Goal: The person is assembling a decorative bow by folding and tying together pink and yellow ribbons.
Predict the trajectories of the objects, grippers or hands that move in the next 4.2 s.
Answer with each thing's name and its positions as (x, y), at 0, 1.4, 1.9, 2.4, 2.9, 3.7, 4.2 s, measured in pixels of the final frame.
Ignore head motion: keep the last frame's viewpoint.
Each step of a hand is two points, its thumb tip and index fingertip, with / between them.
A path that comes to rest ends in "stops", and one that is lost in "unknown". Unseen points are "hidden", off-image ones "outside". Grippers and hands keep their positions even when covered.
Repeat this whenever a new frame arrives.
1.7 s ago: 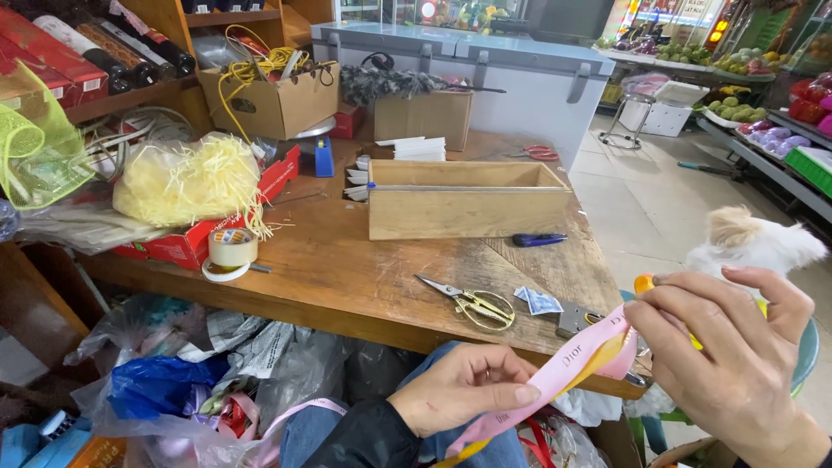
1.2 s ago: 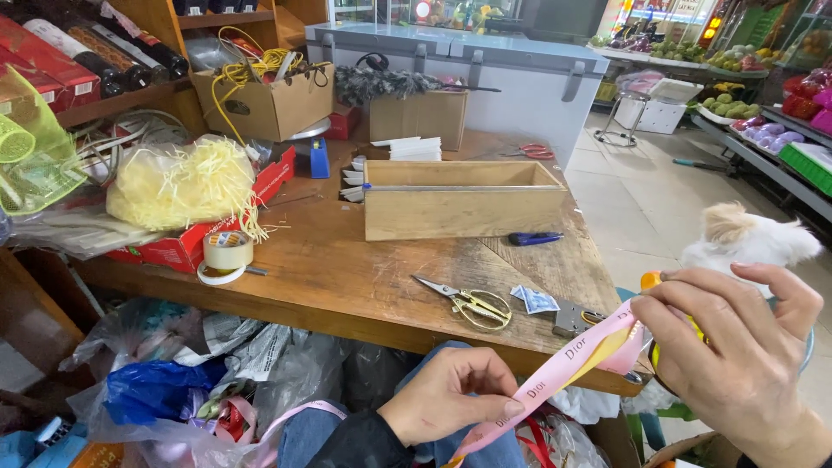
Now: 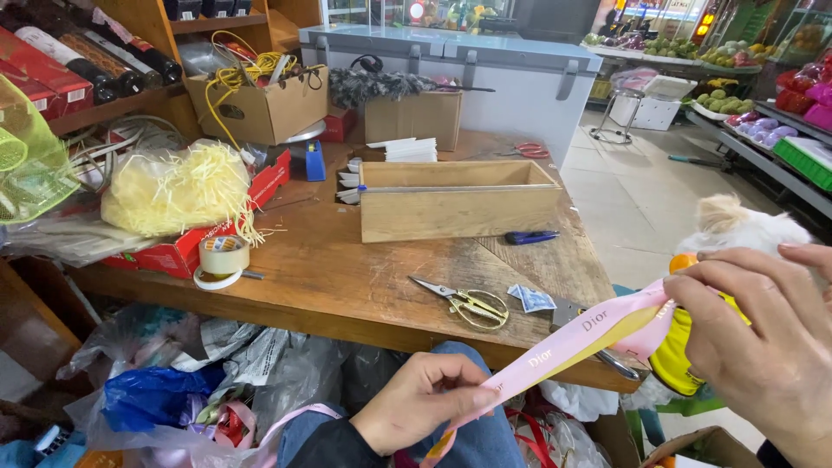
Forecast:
pink and yellow ribbon bow: (605, 331) (555, 385) (569, 389) (537, 388) (554, 386) (505, 401) (493, 401)
left hand: (493, 402)/(493, 400) (443, 417)/(438, 386) (431, 403)/(432, 402) (425, 386)/(427, 396) (413, 378)/(425, 375) (455, 396)/(462, 366) (469, 426)/(468, 384)
right hand: (696, 275)/(678, 290) (565, 377)/(568, 377) (575, 389)/(575, 378) (532, 387)/(538, 390) (587, 371)/(575, 368) (507, 404)/(510, 395) (487, 401)/(469, 387)

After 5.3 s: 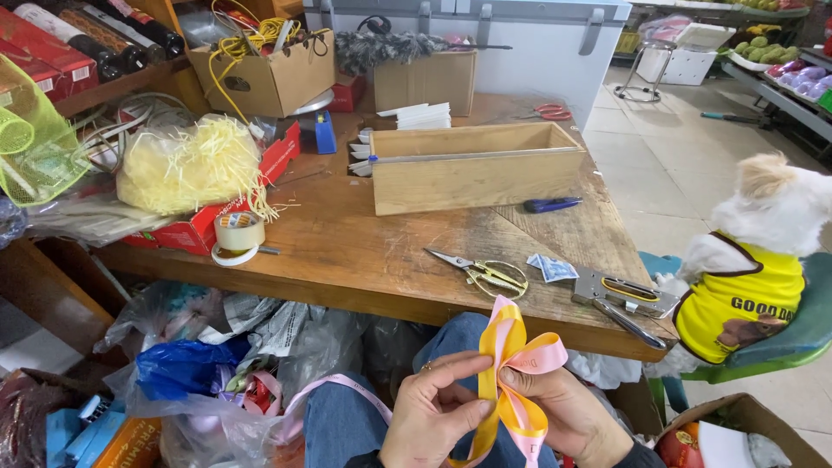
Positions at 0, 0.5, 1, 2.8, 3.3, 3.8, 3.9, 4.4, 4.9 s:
pink and yellow ribbon bow: (512, 374) (510, 379) (505, 384) outside outside outside outside outside outside
left hand: (495, 408)/(492, 362) (491, 409)/(493, 361) (486, 399)/(493, 350) (233, 325)/(243, 307) (247, 375)/(255, 345) (522, 432)/(517, 339) (597, 464)/(591, 341) (589, 449)/(585, 367) outside/(584, 409)

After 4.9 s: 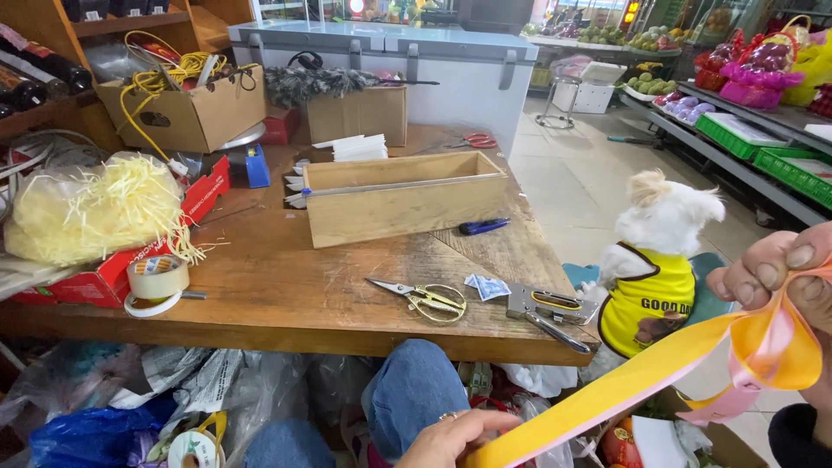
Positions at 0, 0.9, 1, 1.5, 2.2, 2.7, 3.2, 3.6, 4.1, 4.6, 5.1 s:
pink and yellow ribbon bow: (767, 338) outside outside outside (430, 458) outside outside outside outside outside (465, 420)
left hand: outside/(520, 418) (400, 426)/(384, 433) (401, 447)/outside (417, 428)/(416, 412) (392, 419)/(393, 409) (397, 434)/(392, 423) outside/(397, 439) outside/(395, 441) outside/(409, 461) (387, 463)/(402, 451) (391, 405)/(396, 392)
right hand: (794, 287)/(796, 266) outside outside outside outside outside outside outside outside outside (454, 415)/(447, 403)

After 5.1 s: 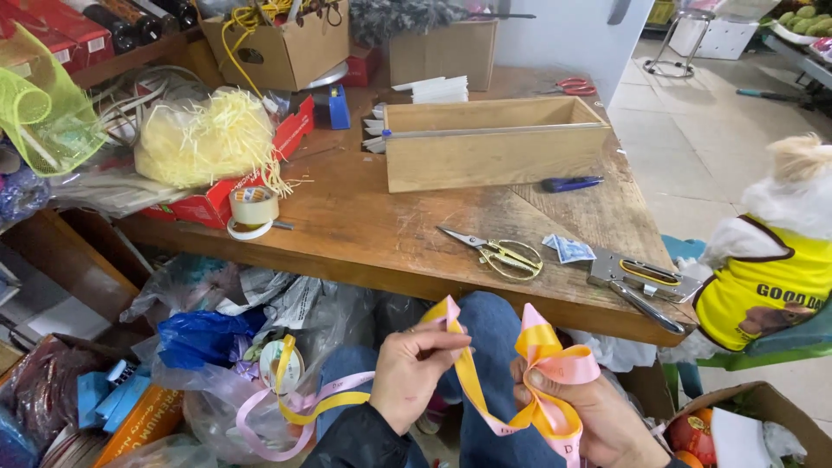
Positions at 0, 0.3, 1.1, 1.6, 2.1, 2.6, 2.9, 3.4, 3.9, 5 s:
pink and yellow ribbon bow: (539, 377) (532, 375) (509, 378) (509, 384) (491, 385) (624, 270) (624, 321) (673, 312) (673, 287) (503, 329)
left hand: (463, 350)/(470, 338) (476, 373)/(481, 350) (486, 383)/(491, 350) (489, 389)/(498, 350) (467, 378)/(472, 331) (330, 334)/(311, 319) (548, 282)/(576, 280) (521, 314)/(546, 304) (461, 318)/(455, 293) (446, 342)/(441, 339)
right hand: (528, 371)/(520, 358) (518, 368)/(509, 363) (497, 375)/(483, 362) (495, 371)/(481, 366) (487, 382)/(490, 368) (690, 252)/(666, 244) (674, 324)/(661, 308) (701, 323)/(689, 311) (747, 255)/(699, 257) (502, 331)/(501, 324)

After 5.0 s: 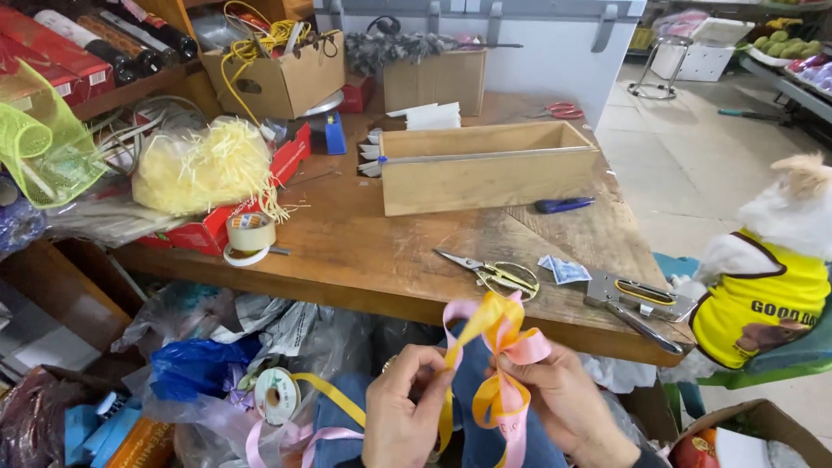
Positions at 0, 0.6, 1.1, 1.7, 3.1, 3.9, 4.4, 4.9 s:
pink and yellow ribbon bow: (503, 358) (574, 336) (574, 342) (498, 366) (503, 374) (505, 379) stops
left hand: (446, 372)/(441, 370) (389, 368)/(415, 359) (390, 365)/(414, 345) (465, 381)/(453, 326) (485, 410)/(478, 354) (487, 420)/(482, 359) (489, 426)/(484, 360) (482, 414)/(458, 339)
right hand: (502, 359)/(500, 351) (632, 306)/(599, 304) (633, 313)/(596, 312) (492, 361)/(480, 357) (492, 374)/(479, 363) (494, 378)/(476, 371) (494, 380)/(481, 378) (499, 386)/(487, 375)

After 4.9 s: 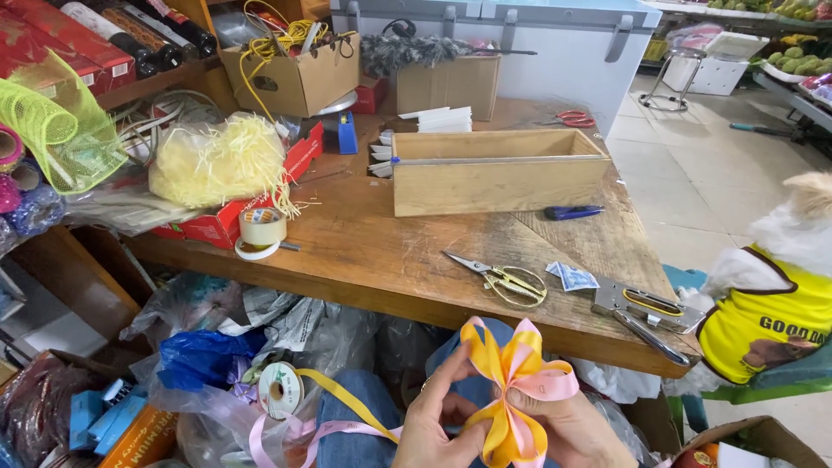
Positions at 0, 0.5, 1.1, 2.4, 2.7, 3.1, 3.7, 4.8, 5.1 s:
pink and yellow ribbon bow: (514, 390) (504, 408) (572, 384) (666, 392) (484, 454) (465, 450) (469, 463) (527, 437) (534, 439)
left hand: (492, 420)/(470, 343) (483, 386)/(478, 358) (486, 423)/(496, 415) (414, 396)/(420, 405) (471, 326)/(475, 337) (458, 386)/(455, 433) (503, 402)/(483, 378) (446, 445)/(431, 427) (448, 438)/(447, 436)
right hand: (509, 392)/(496, 380) (501, 406)/(503, 406) (557, 372)/(552, 369) (665, 380)/(664, 371) outside/(486, 465) outside/(449, 456) outside/(441, 457) (512, 441)/(514, 429) (521, 444)/(518, 428)

